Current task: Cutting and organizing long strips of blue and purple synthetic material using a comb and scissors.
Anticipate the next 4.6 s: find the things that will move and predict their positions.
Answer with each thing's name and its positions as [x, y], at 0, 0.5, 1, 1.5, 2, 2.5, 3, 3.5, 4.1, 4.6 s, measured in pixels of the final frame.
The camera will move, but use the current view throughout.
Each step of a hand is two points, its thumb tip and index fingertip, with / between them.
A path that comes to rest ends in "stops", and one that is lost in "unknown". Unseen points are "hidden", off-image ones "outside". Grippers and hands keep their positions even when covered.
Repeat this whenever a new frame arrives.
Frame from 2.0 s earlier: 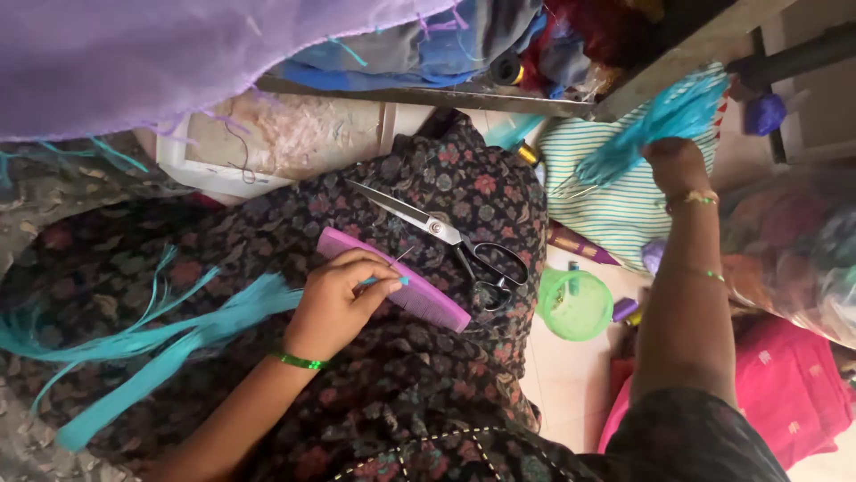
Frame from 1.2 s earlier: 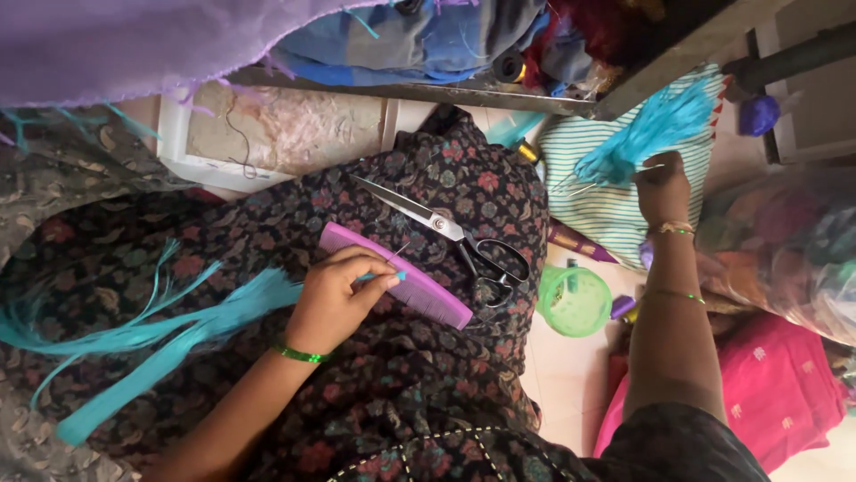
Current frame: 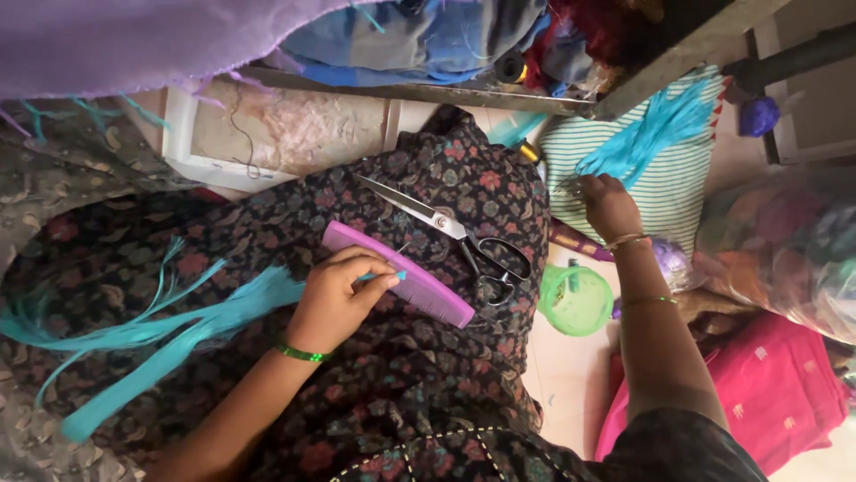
turquoise thread strand: [154, 324] [155, 326] [155, 328] [154, 330] [161, 334] [148, 335] [134, 345] [131, 346] [138, 344] [142, 342]
metal needle: hidden hidden hidden [621, 199] [400, 270] [395, 287] [371, 291] [378, 271] [362, 289] [357, 285]
left hand: [392, 278]/[388, 272] [394, 278]/[390, 272] [393, 280]/[389, 274] [392, 278]/[389, 271] [386, 293]/[381, 284] [357, 285]/[363, 276] [353, 302]/[364, 297] [340, 279]/[335, 276] [342, 278]/[345, 272] [342, 278]/[344, 274]
right hand: [588, 194]/[576, 185] [583, 199]/[570, 192] [582, 202]/[569, 191] [627, 199]/[622, 184] [395, 265]/[384, 260] [398, 282]/[391, 250] [368, 289]/[366, 284] [387, 267]/[374, 243] [364, 303]/[358, 283] [358, 300]/[362, 292]

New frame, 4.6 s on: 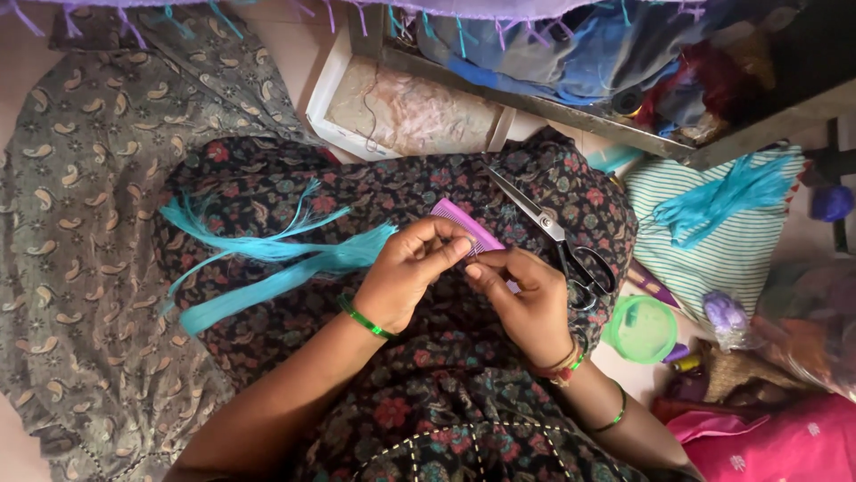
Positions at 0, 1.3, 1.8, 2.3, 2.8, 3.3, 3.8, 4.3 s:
turquoise thread strand: [284, 249] [281, 250] [281, 248] [282, 248] [287, 250] [313, 248] [512, 251] [436, 158]
metal needle: [475, 257] [491, 268] [491, 264] [487, 268] [485, 274] [477, 269] [478, 277] [444, 142]
left hand: [462, 247]/[463, 245] [476, 280]/[474, 274] [483, 281]/[476, 264] [474, 272]/[473, 259] [472, 269]/[471, 254] [477, 267]/[477, 257] [477, 298]/[475, 284] [416, 82]/[429, 92]
right hand: [473, 270]/[476, 265] [488, 272]/[487, 261] [493, 256]/[490, 258] [491, 260]/[489, 253] [497, 255]/[492, 241] [492, 260]/[495, 226] [639, 161]/[642, 163] [452, 221]/[446, 218]

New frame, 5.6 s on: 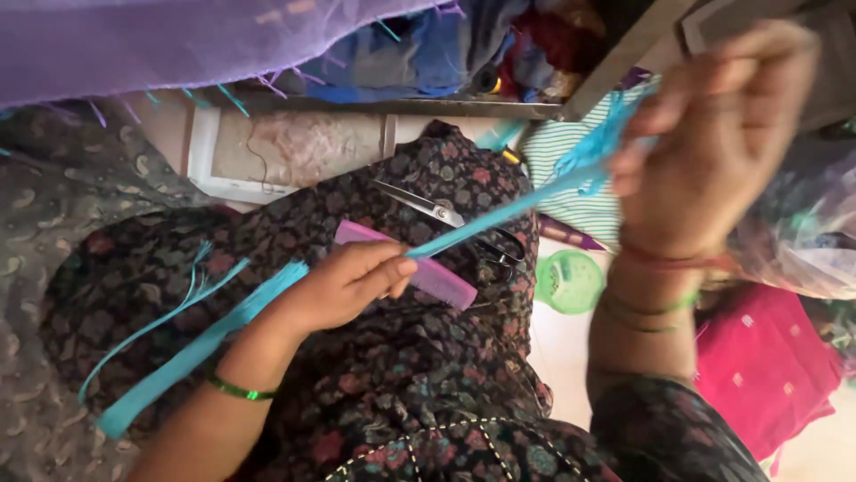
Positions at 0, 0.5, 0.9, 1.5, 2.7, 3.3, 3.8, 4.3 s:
turquoise thread strand: [515, 209] [587, 161] [611, 145] hidden hidden hidden hidden hidden
thin turquoise thread wisp: [158, 323] [158, 323] [158, 323] [158, 323] [158, 323] [108, 369] [188, 329] [182, 344]
left hand: [409, 269]/[394, 290] [323, 230]/[333, 232] [284, 227]/[273, 203] [152, 241]/[158, 233] [62, 265]/[67, 255] outside [154, 364]/[151, 354] [154, 366]/[147, 364]
right hand: [739, 52]/[718, 63] [795, 61]/[785, 59] [582, 188]/[577, 182] [584, 112]/[576, 103] [497, 143]/[493, 138] [187, 331]/[166, 328] [229, 300]/[227, 294] [306, 236]/[298, 229]

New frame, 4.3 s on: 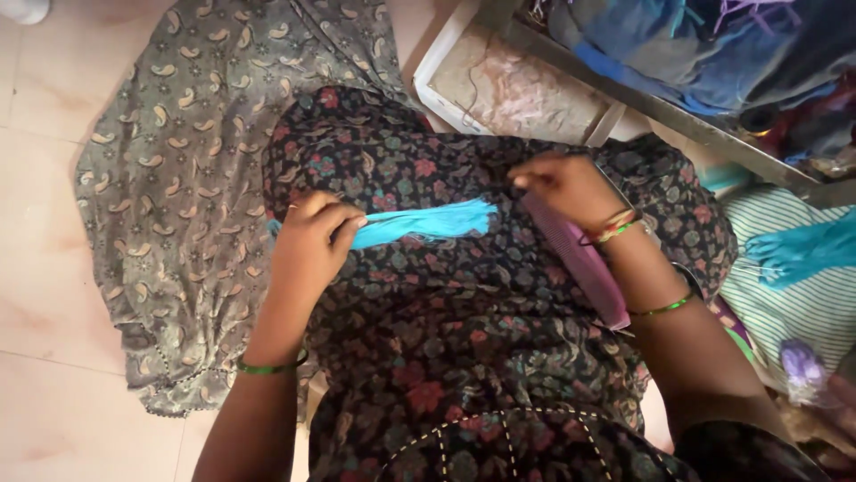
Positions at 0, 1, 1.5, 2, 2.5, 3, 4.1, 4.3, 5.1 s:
thick turquoise thread bundle: [408, 224] [395, 227] [464, 187] [558, 166] [562, 139] [586, 167] [391, 249] [384, 251] [389, 245]
turquoise thread strand: hidden hidden hidden hidden hidden hidden [356, 192] [362, 199] [372, 205]
left hand: [361, 221]/[357, 215] [410, 182]/[403, 139] [458, 141]/[443, 183] [592, 120]/[547, 105] [579, 115]/[588, 80] [614, 176]/[606, 162] [335, 202]/[346, 203] [334, 205]/[345, 205] [363, 223]/[352, 221]
right hand: [519, 188]/[513, 177] [456, 231]/[443, 218] [564, 250]/[557, 220] [579, 157]/[579, 136] [635, 193]/[635, 188] [647, 185]/[642, 130] [371, 230]/[327, 170] [382, 221]/[335, 179] [404, 184]/[382, 149]

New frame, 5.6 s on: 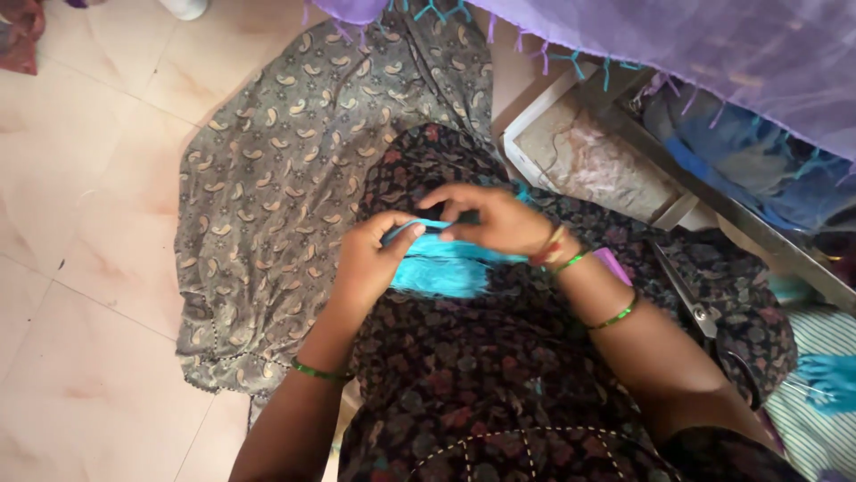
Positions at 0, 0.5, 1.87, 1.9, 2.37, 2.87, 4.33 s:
thick turquoise thread bundle: [439, 265] [451, 245] [633, 241] [636, 242] [651, 305] [484, 276] hidden
turquoise thread strand: [428, 224] [466, 209] [742, 295] [747, 295] [629, 263] [541, 239] [417, 124]
left hand: [420, 228]/[413, 224] [426, 234]/[422, 234] [657, 243]/[648, 226] [667, 235]/[660, 216] [644, 295]/[626, 293] [431, 237]/[434, 247] [399, 184]/[397, 181]
right hand: [445, 239]/[423, 203] [536, 184]/[525, 154] [756, 366]/[742, 365] [759, 365]/[744, 364] [681, 328]/[687, 281] [621, 249]/[611, 243] unknown

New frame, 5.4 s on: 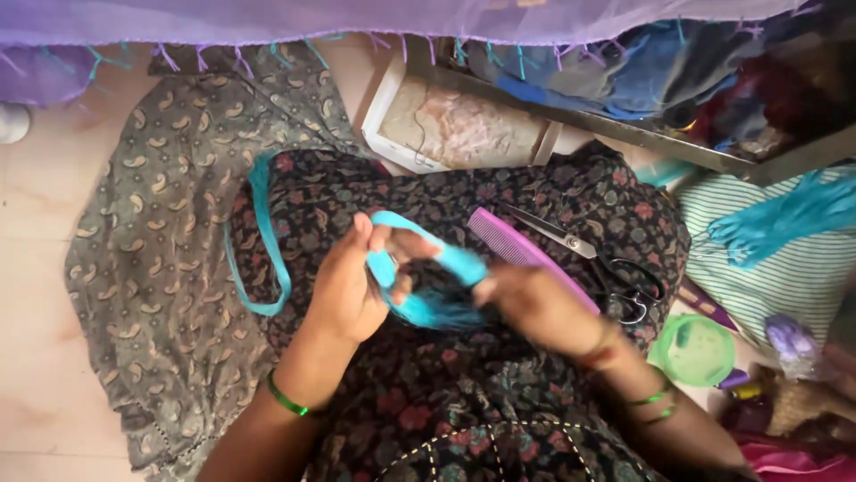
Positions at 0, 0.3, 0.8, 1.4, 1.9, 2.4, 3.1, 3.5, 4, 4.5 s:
thick turquoise thread bundle: [399, 248] [451, 312] [428, 277] [462, 281] [474, 314] [475, 273] [576, 259] [705, 264] [790, 268] [699, 282]
left hand: [360, 220]/[386, 258] [452, 293]/[453, 336] [413, 244]/[433, 273] [458, 275]/[470, 301] [474, 314]/[452, 336] [456, 281]/[453, 318] [469, 283]/[465, 259] [485, 284]/[482, 250] [469, 280]/[463, 246] [358, 296]/[323, 262]
right hand: [494, 298]/[486, 301] [481, 299]/[473, 299] [463, 268]/[450, 226] [481, 265]/[458, 233] [464, 316]/[425, 275] [539, 259]/[441, 256] [779, 215]/[722, 247] unknown

